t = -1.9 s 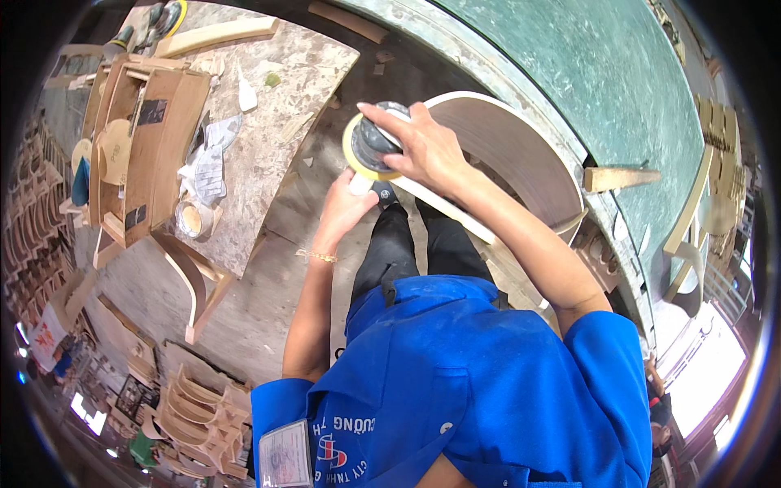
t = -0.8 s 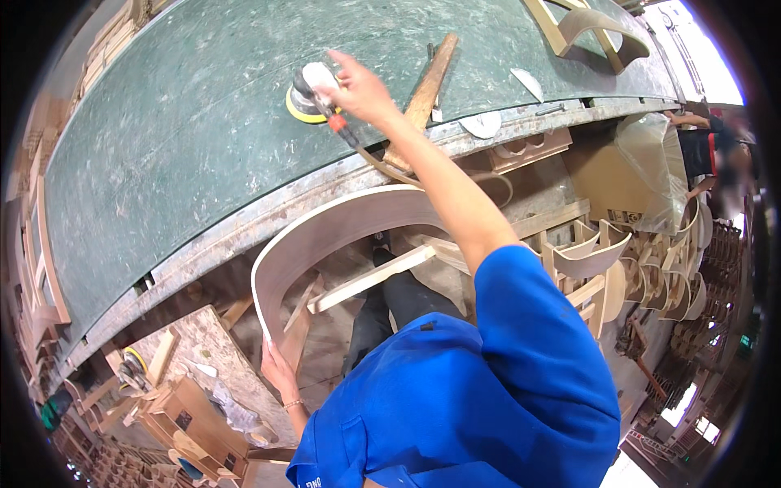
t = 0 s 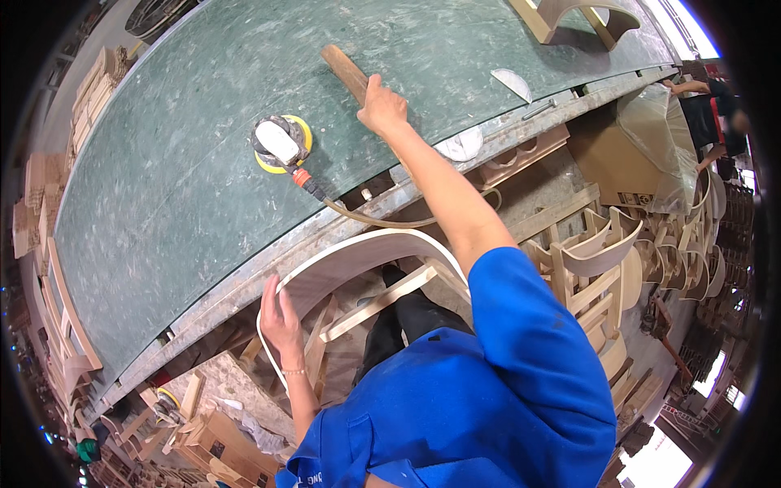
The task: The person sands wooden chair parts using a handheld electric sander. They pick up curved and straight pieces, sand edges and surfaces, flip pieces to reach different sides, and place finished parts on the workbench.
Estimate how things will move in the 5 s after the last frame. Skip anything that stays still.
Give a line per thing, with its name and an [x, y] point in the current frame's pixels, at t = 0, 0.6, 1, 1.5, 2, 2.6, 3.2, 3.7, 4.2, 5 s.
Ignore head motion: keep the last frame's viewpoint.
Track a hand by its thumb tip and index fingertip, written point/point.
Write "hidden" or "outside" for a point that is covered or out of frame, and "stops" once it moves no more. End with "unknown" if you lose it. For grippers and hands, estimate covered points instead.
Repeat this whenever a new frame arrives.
wooden chair frame with curved backrest: [354, 259] [284, 338] stops
long wooden mallet stick: [364, 91] [494, 90] [488, 115] [506, 104] [488, 136] [417, 333] [290, 406] [307, 393] [377, 344] [361, 340]
chisel with taped handle: [348, 160] [282, 241] [238, 333] [232, 384] [243, 389] [252, 364] [373, 318] [290, 329] [266, 330] [270, 325]
left hand: [282, 292]/[275, 278] [286, 243]/[310, 241] [242, 339]/[237, 326] [236, 385]/[229, 373] [247, 391]/[242, 381] [265, 381]/[259, 373] [334, 406]/[346, 380] [296, 392]/[295, 376] [275, 378]/[273, 364] [277, 378]/[276, 364]
right hand: [364, 111]/[378, 87] [476, 71]/[493, 58] [477, 113]/[484, 92] [486, 90]/[494, 72] [472, 116]/[478, 95] [434, 304]/[412, 289] [330, 387]/[304, 366] [328, 374]/[311, 341] [388, 314]/[378, 277] [378, 327]/[373, 281]

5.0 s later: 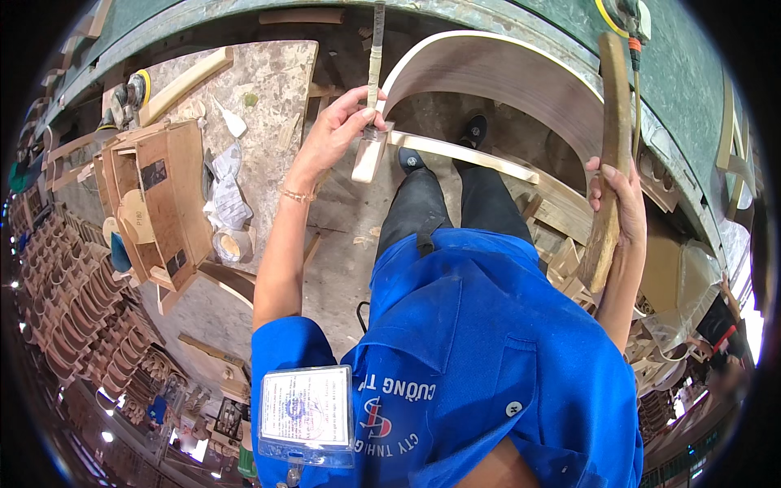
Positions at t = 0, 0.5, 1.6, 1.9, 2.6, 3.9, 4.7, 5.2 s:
wooden chair frame with curved backrest: [503, 71] [503, 71] [503, 71] [503, 71] [503, 71] [493, 71] [483, 76] [483, 76]
long wooden mallet stick: [615, 159] [576, 109] [655, 97] [660, 145] [645, 134] [607, 160] stops
chisel with taped handle: [375, 71] [379, 75] [364, 83] [369, 84] [306, 120] [344, 125] [342, 90] [358, 90]
left hand: [373, 109]/[383, 96] [373, 116]/[384, 102] [367, 126]/[378, 111] [369, 128]/[380, 113] [323, 144]/[321, 145] [367, 154]/[357, 157] [352, 125]/[361, 108] [363, 129]/[375, 115]
right hand: [606, 166]/[606, 133] [553, 129]/[555, 54] [631, 66]/[644, 9] [647, 91]/[639, 41] [623, 178]/[651, 115] [590, 195]/[619, 131] stops

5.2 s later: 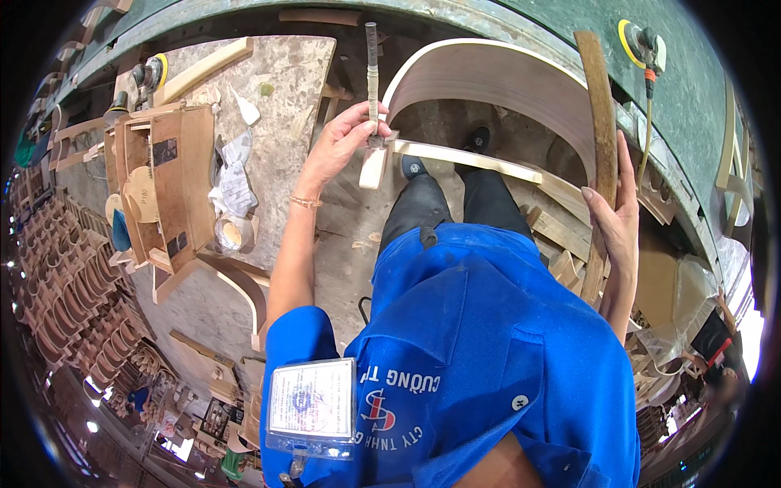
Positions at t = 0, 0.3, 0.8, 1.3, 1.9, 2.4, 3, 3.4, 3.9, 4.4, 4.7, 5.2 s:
wooden chair frame with curved backrest: [500, 76] [500, 76] [500, 76] [500, 76] [500, 76] [500, 76] [505, 82] [511, 84] [529, 100] [515, 93] stops
long wooden mallet stick: [605, 159] [598, 158] [588, 146] [522, 98] [555, 103] [582, 119] [632, 212] [614, 226] [607, 237] [637, 273] [634, 293] [638, 291]
chisel with taped handle: [372, 85] [373, 85] [375, 85] [374, 99] [380, 99] [367, 102] [339, 134] [319, 144] [335, 114] [611, 164] [616, 174] [613, 172]
left hand: [375, 122]/[387, 111] [374, 123]/[384, 112] [375, 122]/[387, 114] [375, 131]/[388, 123] [375, 139]/[388, 133] [365, 141]/[378, 136] [358, 151]/[352, 161] [349, 152]/[338, 160] [354, 122]/[339, 116] [611, 191]/[610, 177] [609, 201]/[612, 188] [610, 198]/[609, 186]
right hand: [588, 192]/[615, 135] [584, 192]/[608, 131] [577, 181]/[593, 112] [540, 154]/[520, 64] [542, 142]/[540, 50] [564, 147]/[576, 60] [614, 216]/[630, 201] [607, 217]/[609, 209] [603, 236]/[603, 225] [627, 273]/[629, 269] [624, 291]/[628, 288] [627, 291]/[632, 286]

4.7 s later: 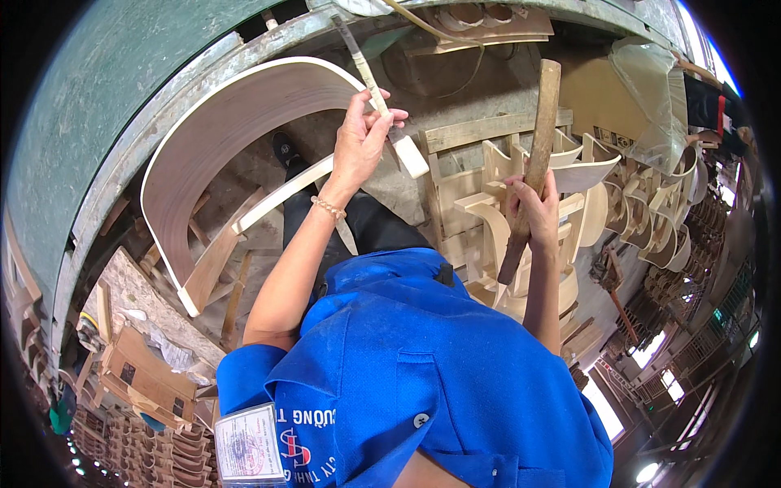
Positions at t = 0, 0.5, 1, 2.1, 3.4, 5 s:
orbital sander with yellow pad: outside outside outside outside outside [164, 269]
wooden chair frame with curved backrest: [238, 120] [238, 120] [238, 120] [238, 120] [238, 120] [249, 109]
long wooden mallet stick: [537, 168] [540, 163] [537, 165] [511, 101] [191, 34] [151, 48]
chisel with taped handle: [369, 78] [361, 80] [367, 77] [394, 90] [124, 109] [120, 70]
left hand: [389, 113]/[383, 95] [387, 109]/[380, 95] [392, 109]/[386, 95] [403, 124]/[401, 109] [122, 126]/[124, 122] [216, 280]/[198, 276]
right hand: [516, 181]/[525, 168] [520, 178]/[528, 163] [519, 180]/[526, 161] [540, 150]/[521, 71] [176, 41]/[191, 23] [185, 260]/[150, 279]

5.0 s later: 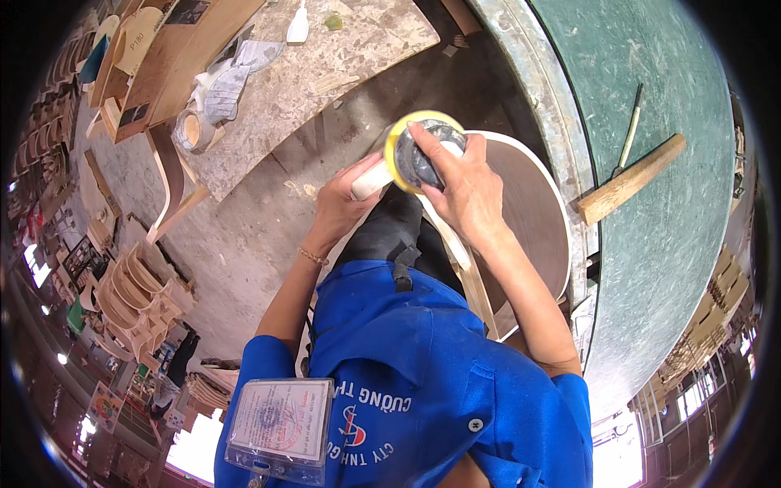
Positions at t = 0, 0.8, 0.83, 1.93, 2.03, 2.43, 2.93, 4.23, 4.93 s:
orbital sander with yellow pad: [426, 151] [443, 137] [451, 129] [641, 239] stops
wooden chair frame with curved backrest: [525, 201] [528, 206] [531, 205] [492, 200] [486, 212] [501, 266] outside [699, 350] [657, 343]
left hand: [380, 189]/[378, 155] [378, 184]/[377, 151] [377, 184]/[376, 151] [402, 142]/[397, 141] [396, 152]/[390, 150] [404, 197]/[392, 187] unknown
right hand: [435, 187]/[418, 127] [438, 183]/[431, 149] [443, 176]/[438, 142] [582, 297]/[584, 298] [535, 314]/[526, 307] [477, 385]/[470, 363] outside [631, 398]/[636, 403] [560, 320]/[574, 318]

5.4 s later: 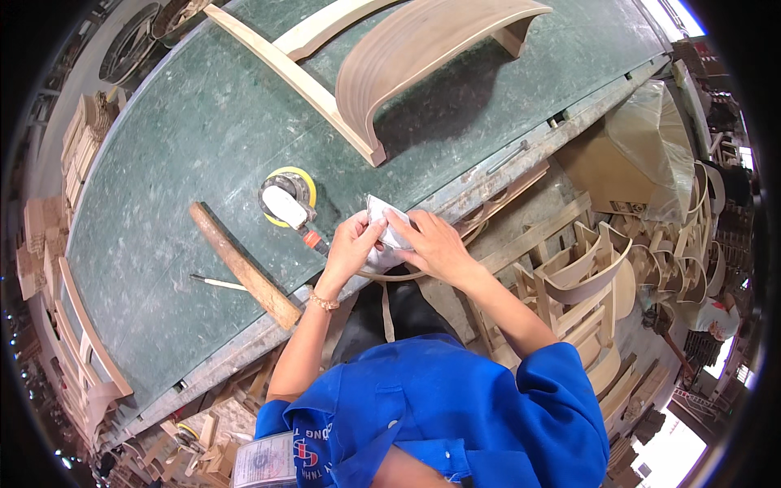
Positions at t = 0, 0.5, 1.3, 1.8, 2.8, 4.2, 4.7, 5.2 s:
wooden chair frame with curved backrest: [415, 46] [417, 29] [424, 24] [419, 13] [449, 14] [438, 11] outside [421, 10]
folded white sandpaper disc: [388, 222] [356, 145] [359, 139] [357, 142] [411, 129] [511, 151] [542, 53] [531, 36]
left hand: [383, 217]/[390, 222] [375, 180]/[364, 168] [377, 170]/[367, 151] [371, 164]/[357, 158] [393, 153]/[371, 126] [386, 129]/[351, 106] [321, 111]/[306, 122] [336, 118]/[326, 131]
right hand: [407, 239]/[393, 211] [363, 172]/[354, 145] [369, 157]/[359, 135] [364, 155]/[353, 135] [386, 142]/[388, 139] [501, 158]/[487, 163] [529, 52]/[531, 54] [519, 41]/[523, 39]

